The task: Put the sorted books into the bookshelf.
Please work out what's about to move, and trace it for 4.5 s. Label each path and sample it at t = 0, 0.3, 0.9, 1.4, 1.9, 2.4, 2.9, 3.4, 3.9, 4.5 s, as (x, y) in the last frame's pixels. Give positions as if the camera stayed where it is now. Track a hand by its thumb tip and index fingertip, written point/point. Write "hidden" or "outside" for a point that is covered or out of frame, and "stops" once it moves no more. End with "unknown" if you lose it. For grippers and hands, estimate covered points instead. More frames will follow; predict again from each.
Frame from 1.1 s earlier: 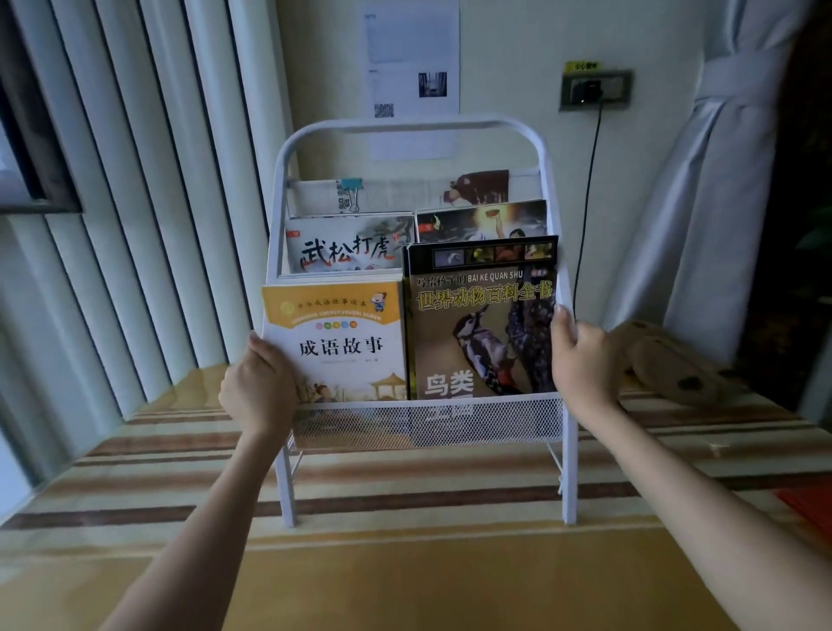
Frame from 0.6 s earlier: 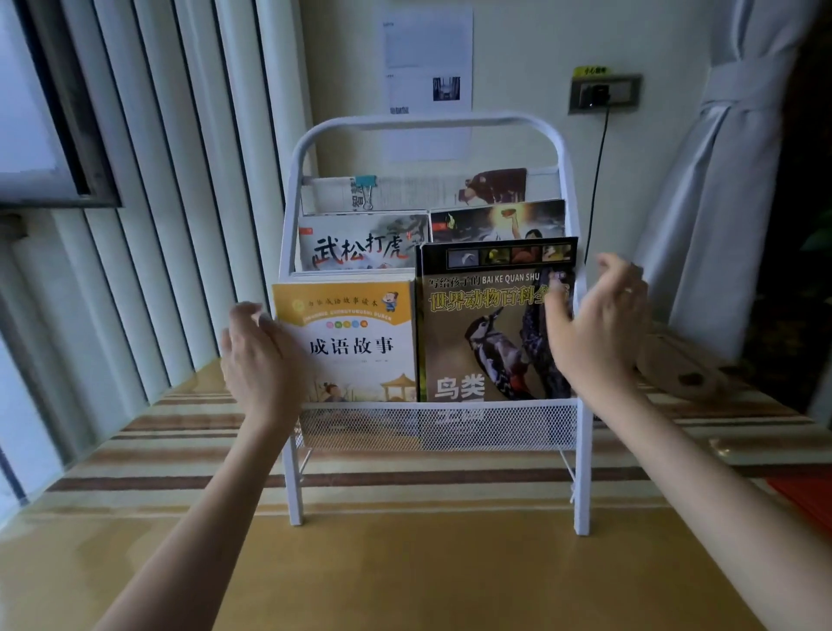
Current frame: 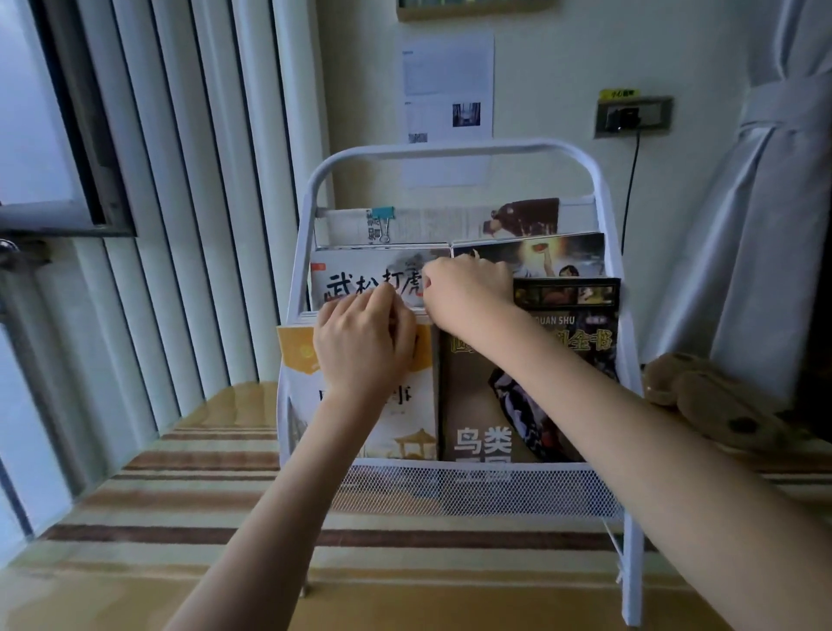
left hand: (387, 296)/(388, 319) (385, 299)/(387, 321) (387, 298)/(388, 321) (329, 290)/(340, 317) (332, 302)/(336, 334) (314, 272)/(328, 309) (362, 251)/(350, 297) (420, 252)/(430, 233) (419, 257)/(428, 248) (422, 255)/(431, 239)
right hand: (441, 277)/(431, 273) (437, 291)/(426, 285) (427, 307)/(430, 306) (362, 319)/(384, 297) (376, 322)/(390, 302) (349, 329)/(379, 287) (403, 226)/(413, 208) (435, 260)/(480, 239) (427, 238)/(464, 239) (439, 234)/(485, 238)

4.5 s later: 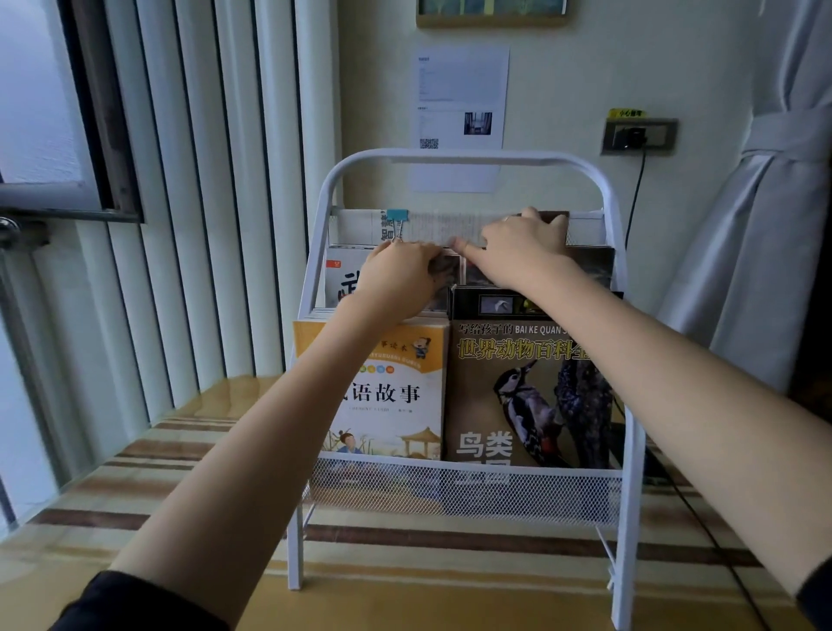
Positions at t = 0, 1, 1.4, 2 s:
white metal book rack: (463, 375) (463, 375) (462, 374) (466, 332)
left hand: (435, 258)/(444, 243) (311, 265)/(296, 247) (293, 326)/(304, 342) (358, 287)/(345, 324)
right hand: (452, 239)/(495, 245) (525, 233)/(521, 225) (602, 326)/(634, 335) (581, 303)/(590, 339)

